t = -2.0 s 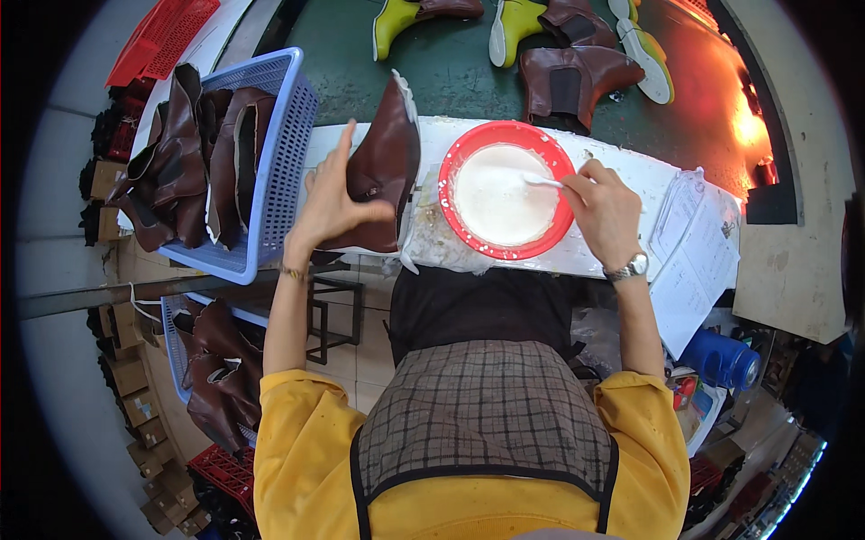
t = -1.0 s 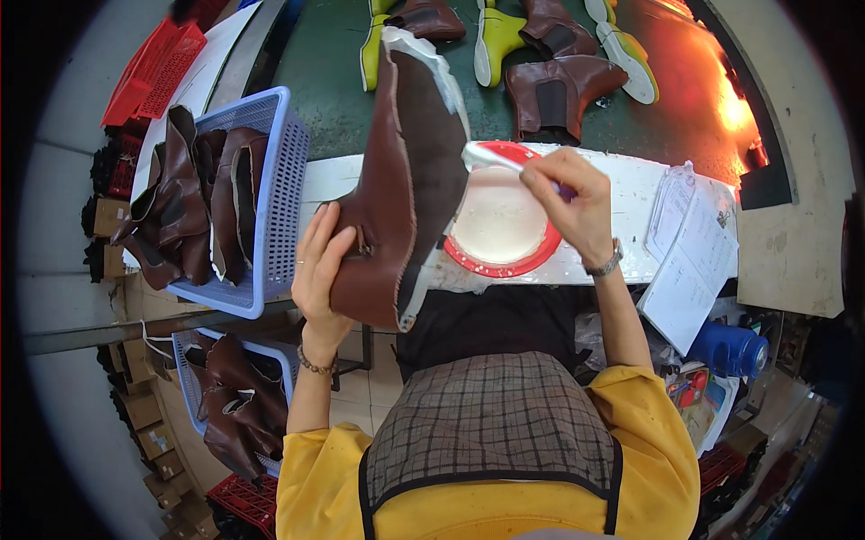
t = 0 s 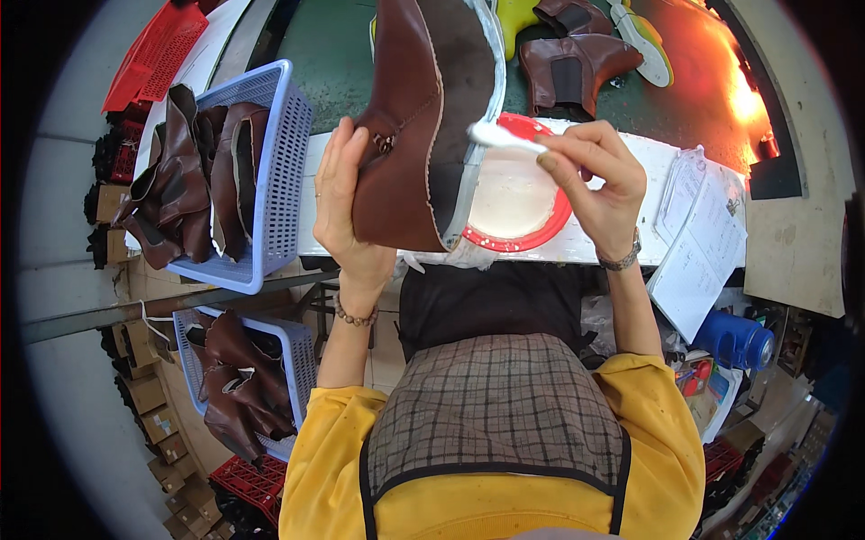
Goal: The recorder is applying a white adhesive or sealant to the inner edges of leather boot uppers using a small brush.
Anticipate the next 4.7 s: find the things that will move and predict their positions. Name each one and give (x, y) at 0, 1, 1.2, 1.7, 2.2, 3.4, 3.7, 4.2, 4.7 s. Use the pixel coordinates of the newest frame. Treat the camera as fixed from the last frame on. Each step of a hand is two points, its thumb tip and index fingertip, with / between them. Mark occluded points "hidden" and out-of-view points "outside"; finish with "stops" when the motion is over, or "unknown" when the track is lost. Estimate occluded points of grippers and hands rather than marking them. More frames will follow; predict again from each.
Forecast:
small white glue brush: (520, 143) (504, 149) (540, 163) (523, 143) (456, 138) (616, 138) (607, 136) stops
brown leather boot upper: (426, 135) (396, 222) (384, 205) (415, 224) (483, 255) (435, 53) (446, 51) stops
brown leather boot upper: (177, 155) (177, 155) (177, 155) (177, 155) (177, 155) (177, 155) (181, 136) (148, 139) (339, 193)
left hand: (394, 176)/(356, 130) (320, 253)/(327, 232) (315, 244)/(319, 224) (345, 254)/(363, 232) (404, 267)/(436, 230) (397, 96)/(378, 73) (187, 131)/(158, 120) (139, 120)/(109, 126) (338, 151)/(313, 118)
right hand: (542, 165)/(545, 145) (538, 153)/(537, 132) (556, 166)/(555, 150) (550, 145)/(546, 128) (491, 129)/(484, 113) (613, 154)/(609, 152) (604, 155)/(601, 153) stops

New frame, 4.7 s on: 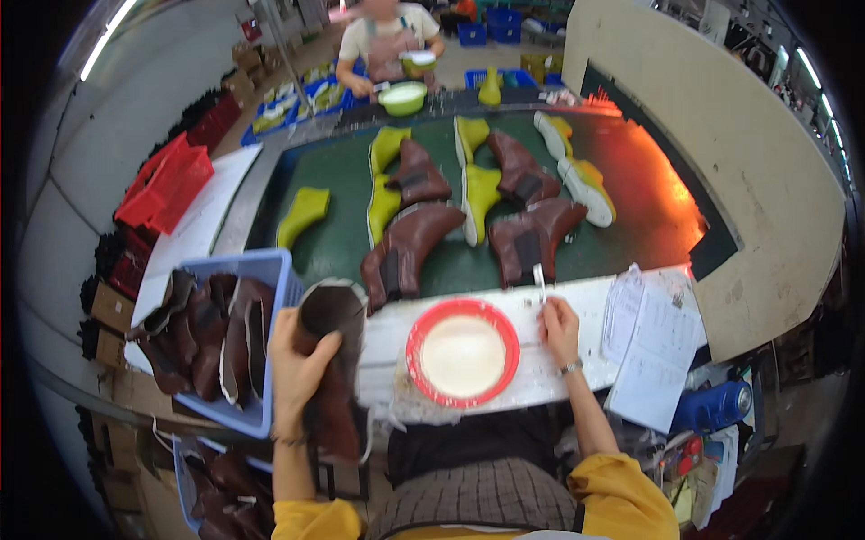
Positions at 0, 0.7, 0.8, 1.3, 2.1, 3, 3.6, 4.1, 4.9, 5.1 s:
small white glue brush: (542, 290) (498, 337) (494, 327) (467, 345) (501, 326) (481, 296) (459, 374) (494, 335) (462, 328) (454, 326)
brown leather boot upper: (333, 364) (362, 390) (371, 404) (388, 386) (380, 343) (406, 353) (388, 314) (344, 348) (398, 383) (420, 391)
left hand: (330, 334)/(310, 306) (366, 359)/(361, 343) (387, 374)/(381, 366) (388, 351)/(389, 341) (363, 399)/(351, 336) (376, 398)/(365, 366) (377, 340)/(346, 312) (314, 390)/(312, 384) (335, 395)/(339, 379) (364, 404)/(370, 386)
right hand: (547, 305)/(542, 301) (514, 339)/(515, 330) (505, 336)/(506, 324) (482, 350)/(480, 337) (516, 332)/(513, 319) (493, 306)/(492, 296) (478, 376)/(475, 363) (510, 332)/(514, 330) (482, 329)/(478, 318) (475, 324)/(468, 313)

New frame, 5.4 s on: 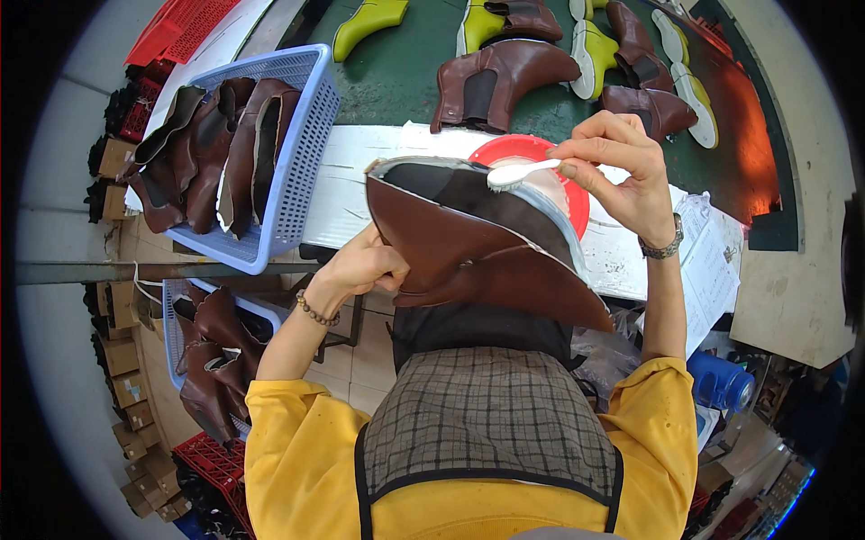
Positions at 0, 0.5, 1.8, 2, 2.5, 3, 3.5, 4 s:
small white glue brush: (532, 167) (573, 104) (614, 175) (610, 169) (614, 155) (627, 160) (621, 158) (596, 173)
brown leather boot upper: (500, 78) (500, 78) (500, 78) (500, 78) (512, 53) (545, 74) stops
brown leather boot upper: (473, 243) (455, 190) (441, 0) stops
brown leather boot upper: hidden hidden hidden hidden (210, 363) (210, 363) (181, 342) (326, 222)
left hand: (399, 267)/(423, 239) (389, 252)/(415, 217) (510, 20)/outside (473, 89)/(445, 60) (495, 84)/(463, 69) (214, 278)/(179, 268) (163, 331)/(137, 346) (284, 202)/(266, 166)
right hand: (564, 171)/(560, 154) (584, 128)/(577, 118) (609, 195)/(603, 191) (604, 190)/(598, 185) (613, 173)/(605, 171) (620, 170)/(613, 168) (619, 171)/(611, 170) (600, 185)/(598, 175)

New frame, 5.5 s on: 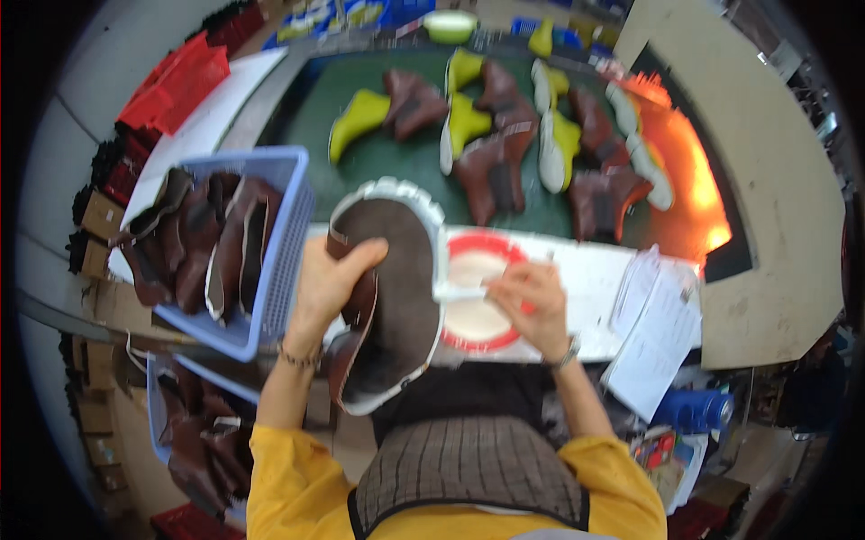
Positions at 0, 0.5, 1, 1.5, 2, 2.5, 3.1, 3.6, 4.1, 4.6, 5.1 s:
small white glue brush: (476, 293) (405, 306) (480, 273) (528, 283) (527, 266) (485, 320) (523, 268) (491, 276) (501, 275) (488, 269) (501, 260)
brown leather boot upper: (387, 297) (376, 224) (371, 231) (417, 246) (441, 243) (435, 230) (365, 304) (388, 338) (354, 312) (420, 333) (439, 332)
left hand: (378, 244)/(377, 247) (375, 226)/(333, 172) (378, 292)/(338, 247) (400, 313)/(377, 266) (423, 308)/(388, 262) (422, 267)/(387, 234) (308, 341)/(312, 333) (321, 354)/(329, 337) (305, 367)/(321, 343) (346, 379)/(372, 351) (370, 375)/(399, 349)
right hand: (495, 294)/(494, 279) (407, 300)/(412, 289) (475, 285)/(477, 258) (541, 293)/(541, 281) (540, 276)/(546, 259) (506, 325)/(507, 312) (537, 278)/(537, 270) (513, 277)/(508, 263) (523, 282)/(524, 276) (520, 270)/(518, 255) (523, 259)/(521, 246)

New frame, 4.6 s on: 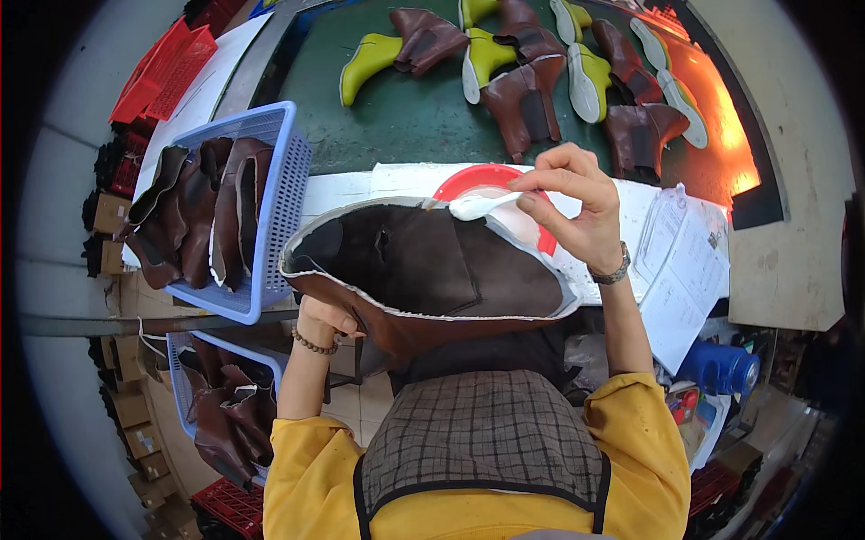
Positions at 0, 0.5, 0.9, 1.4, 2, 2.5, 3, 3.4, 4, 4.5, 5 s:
small white glue brush: (495, 201) (506, 191) (460, 205) (604, 191) (561, 220) (561, 217) (564, 221) (565, 222) (561, 223) (562, 219) (571, 220)
brown leather boot upper: (428, 39) (428, 39) (428, 39) (428, 39) (428, 39) (428, 39) (428, 39) (428, 39) (428, 39) (428, 39) (451, 34)
brown leather boot upper: (426, 277) (444, 275) (469, 306) (376, 184) (412, 101) (401, 100) stops
left hand: (351, 332)/(377, 299) (374, 325)/(406, 295) (400, 339)/(440, 315) (341, 232)/(368, 214) (383, 141)/(365, 123) (463, 263)/(467, 262) (451, 342)/(498, 320) (465, 357)/(488, 355) (453, 378)/(458, 372) (466, 359)/(463, 368) (468, 285)/(470, 280)
right hand: (532, 202)/(528, 185) (533, 189)/(530, 174) (494, 195)/(487, 180) (603, 180)/(590, 198) (569, 212)/(570, 230) (578, 206)/(571, 207) (581, 208)/(571, 209) (583, 209)/(572, 210) (577, 209)/(569, 209) (587, 204)/(574, 205) (490, 46)/(479, 41)

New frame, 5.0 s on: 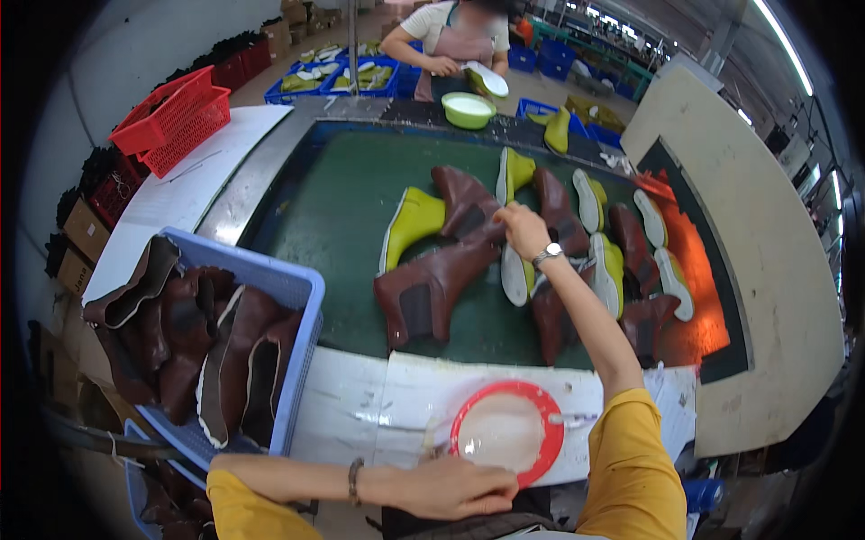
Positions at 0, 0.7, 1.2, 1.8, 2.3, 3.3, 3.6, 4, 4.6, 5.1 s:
small white glue brush: (572, 418) (572, 418) (572, 418) (562, 411) (574, 419) (554, 444) (560, 451) (529, 471) (544, 437) (557, 440)
brown leather boot upper: (468, 204) (459, 183) (476, 181) (476, 181) (476, 181) (476, 181) hidden hidden hidden hidden
brown leather boot upper: (432, 288) (432, 288) (440, 281) (453, 280) stops
brown leather boot upper: (232, 362) (232, 362) (232, 362) (226, 361) (168, 341) (364, 421) (394, 466) (420, 480) (378, 419) (374, 406)
left hand: (507, 503)/(503, 495) (497, 474)/(497, 464) (482, 431)/(482, 424) (232, 382)/(220, 352) (100, 334)/(104, 313) (382, 399)/(346, 359) (392, 448)/(386, 419) (415, 468)/(410, 446) (393, 465)/(354, 386) (357, 457)/(352, 420)
right hand: (507, 229)/(499, 222) (455, 234)/(458, 213) (486, 290)/(455, 291) (574, 410)/(568, 401) (579, 416)/(578, 407) (562, 435)/(566, 426) (564, 430)/(567, 420) (529, 444)/(534, 434) (554, 424)/(556, 421) (565, 429)/(567, 420)

